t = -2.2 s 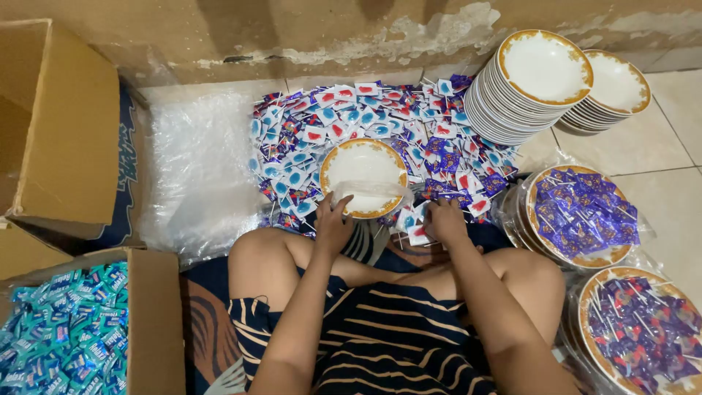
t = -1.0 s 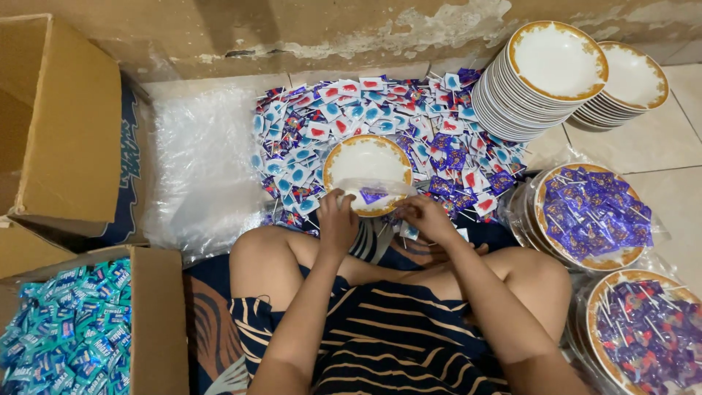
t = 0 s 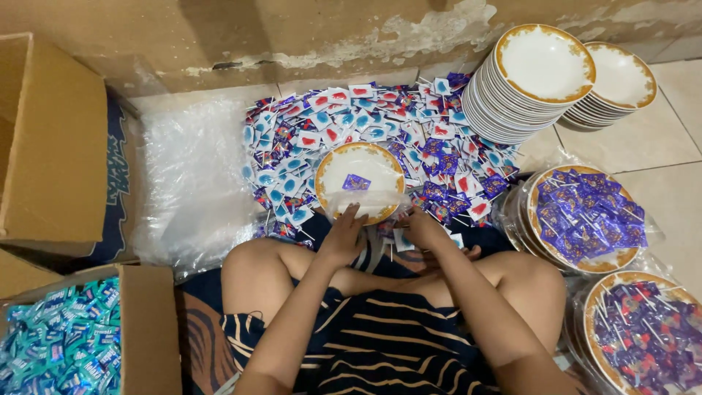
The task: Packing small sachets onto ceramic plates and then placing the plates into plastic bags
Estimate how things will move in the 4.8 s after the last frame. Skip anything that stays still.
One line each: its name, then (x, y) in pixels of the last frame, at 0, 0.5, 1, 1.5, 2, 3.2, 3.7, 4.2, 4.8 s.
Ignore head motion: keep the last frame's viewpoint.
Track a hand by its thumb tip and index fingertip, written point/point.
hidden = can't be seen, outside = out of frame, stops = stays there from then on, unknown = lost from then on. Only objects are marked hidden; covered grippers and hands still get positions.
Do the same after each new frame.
white and red candy sachet: hidden hidden hidden (409, 227) (392, 219) hidden hidden hidden hidden
left hand: (362, 240)/(366, 217) (360, 233)/(363, 200) (357, 227)/(358, 217) (357, 227)/(357, 223) (356, 226)/(357, 221) (365, 231)/(367, 206) (363, 226)/(368, 195) (359, 222)/(362, 209) (364, 228)/(370, 216)
right hand: (406, 232)/(399, 227) (411, 225)/(420, 228) (407, 229)/(408, 218) (414, 230)/(416, 210) (395, 222)/(390, 195) (437, 210)/(446, 194) (435, 216)/(442, 200) (435, 205)/(443, 205) (407, 215)/(402, 210)

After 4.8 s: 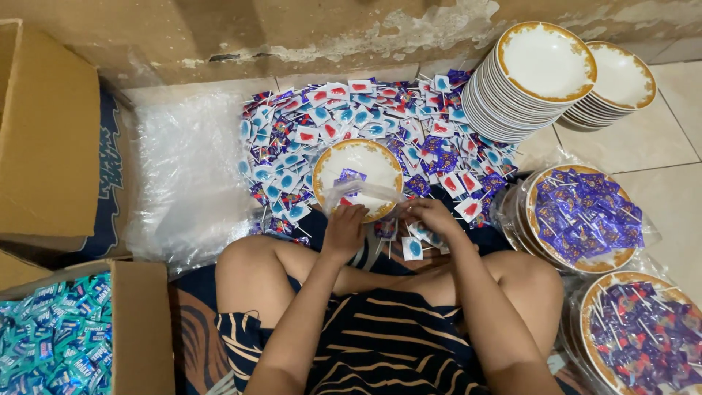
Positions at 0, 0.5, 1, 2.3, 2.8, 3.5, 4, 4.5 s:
purple candy sachet: hidden hidden (388, 202) (338, 179) stops
purple candy sachet: hidden hidden hidden (410, 206) (357, 198) (355, 197) (360, 186) (360, 186)
right hand: (405, 212)/(400, 207) (424, 209)/(427, 201) (415, 210)/(407, 210) (412, 199)/(410, 205) (411, 202)/(411, 204) (436, 216)/(437, 210) (440, 192)/(434, 193) (401, 201)/(402, 191)

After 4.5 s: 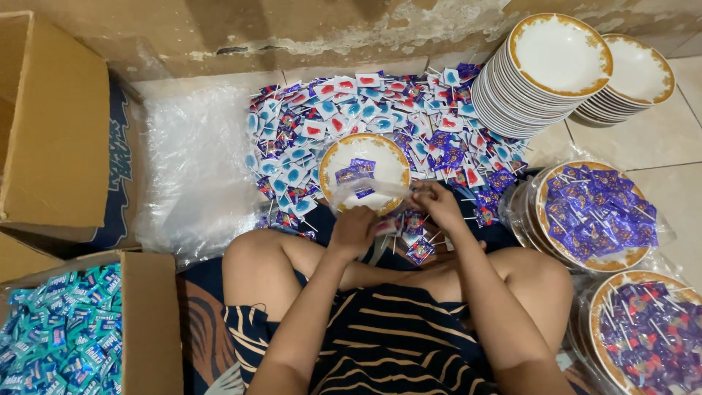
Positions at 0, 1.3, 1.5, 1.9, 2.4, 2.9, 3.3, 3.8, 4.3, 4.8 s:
purple candy sachet: hidden (355, 196) (346, 179) hidden hidden hidden hidden hidden hidden hidden
purple candy sachet: hidden hidden hidden (412, 203) (362, 196) (333, 176) stops
left hand: (374, 227)/(375, 221) (376, 224)/(365, 201) (375, 224)/(361, 198) (359, 216)/(358, 203) (380, 235)/(384, 214) (373, 227)/(374, 206) (362, 217)/(365, 203) (379, 227)/(381, 209) (376, 231)/(376, 201) (373, 232)/(374, 210)
right hand: (408, 197)/(410, 186) (447, 199)/(460, 177) (446, 197)/(457, 178) (419, 198)/(412, 196) (445, 195)/(453, 187) (458, 204)/(456, 197) (423, 183)/(424, 181) (399, 200)/(403, 200) (473, 187)/(490, 166) (446, 186)/(448, 185)

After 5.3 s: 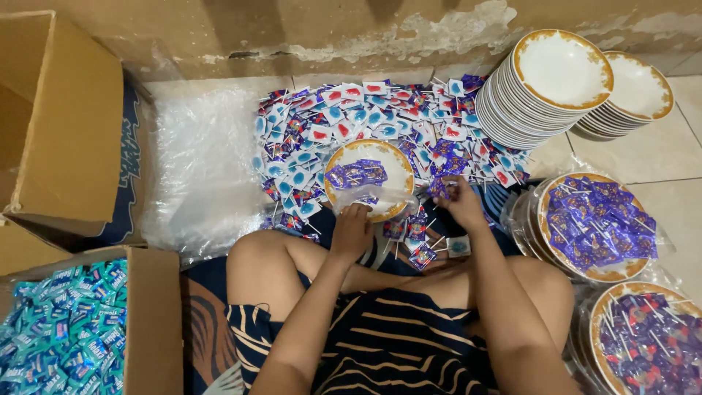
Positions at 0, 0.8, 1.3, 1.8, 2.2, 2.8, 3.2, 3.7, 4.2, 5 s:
purple candy sachet: (442, 188) (382, 203) hidden hidden hidden hidden hidden hidden hidden hidden
purple candy sachet: hidden hidden (451, 169) (397, 208) (371, 202) hidden hidden hidden hidden hidden
left hand: (370, 223)/(371, 212) (393, 236)/(393, 212) (388, 219)/(380, 201) (358, 204)/(361, 202) (380, 225)/(379, 210) (380, 224)/(376, 204) (358, 203)/(361, 201) (385, 223)/(381, 211) (383, 221)/(374, 201) (370, 223)/(371, 214)
right hand: (430, 201)/(440, 180) (440, 182)/(441, 177) (458, 178)/(455, 174) (421, 200)/(411, 198) (415, 198)/(410, 192) (443, 189)/(443, 184) (416, 204)/(411, 202) (421, 187)/(420, 182) (433, 190)/(437, 180) (430, 210)/(438, 186)

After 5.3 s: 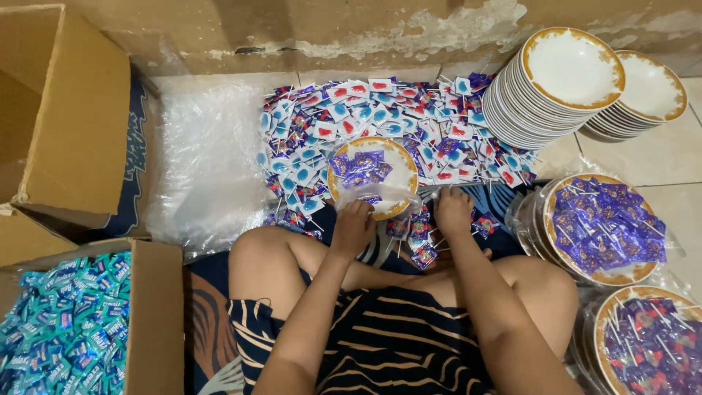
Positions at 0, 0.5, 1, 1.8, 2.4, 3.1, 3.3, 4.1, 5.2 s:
purple candy sachet: hidden (399, 209) (369, 202) (369, 200) hidden hidden hidden hidden hidden
left hand: (372, 219)/(372, 213) (366, 215)/(368, 207) (382, 240)/(384, 225) (385, 226)/(385, 210) (394, 219)/(381, 199) (376, 229)/(375, 214) (372, 220)/(372, 208) (377, 221)/(380, 208) (387, 221)/(377, 196)
right hand: (437, 201)/(444, 194) (403, 213)/(402, 202) (402, 206)/(400, 199) (433, 190)/(436, 189) (446, 189)/(444, 178) (466, 189)/(465, 183) (434, 184)/(432, 178) (396, 209)/(392, 203) (462, 182)/(458, 181)

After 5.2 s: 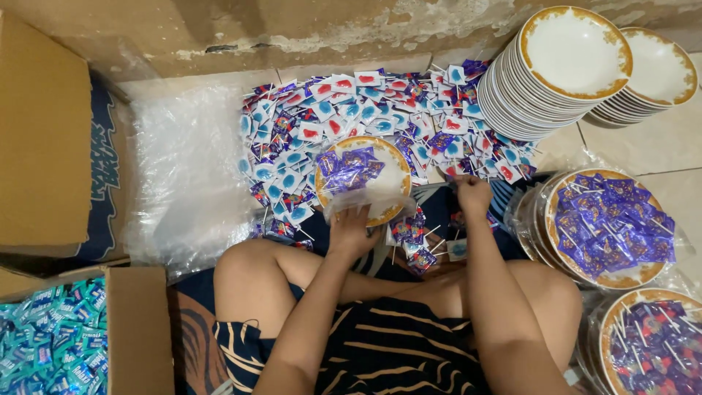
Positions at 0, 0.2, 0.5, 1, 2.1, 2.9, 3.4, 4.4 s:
purple candy sachet: hidden hidden (383, 225) (374, 211) hidden hidden hidden hidden
left hand: (382, 229)/(369, 202) (372, 221)/(368, 211) (365, 221)/(364, 221) (387, 245)/(387, 216) (374, 228)/(370, 225) (376, 231)/(374, 215) (384, 226)/(370, 205) (363, 219)/(360, 221)
right hand: (460, 181)/(455, 180) (438, 187)/(431, 186) (400, 215)/(397, 213) (410, 204)/(406, 205) (428, 191)/(417, 185) (403, 213)/(395, 208) (420, 189)/(425, 169) (400, 218)/(384, 211)

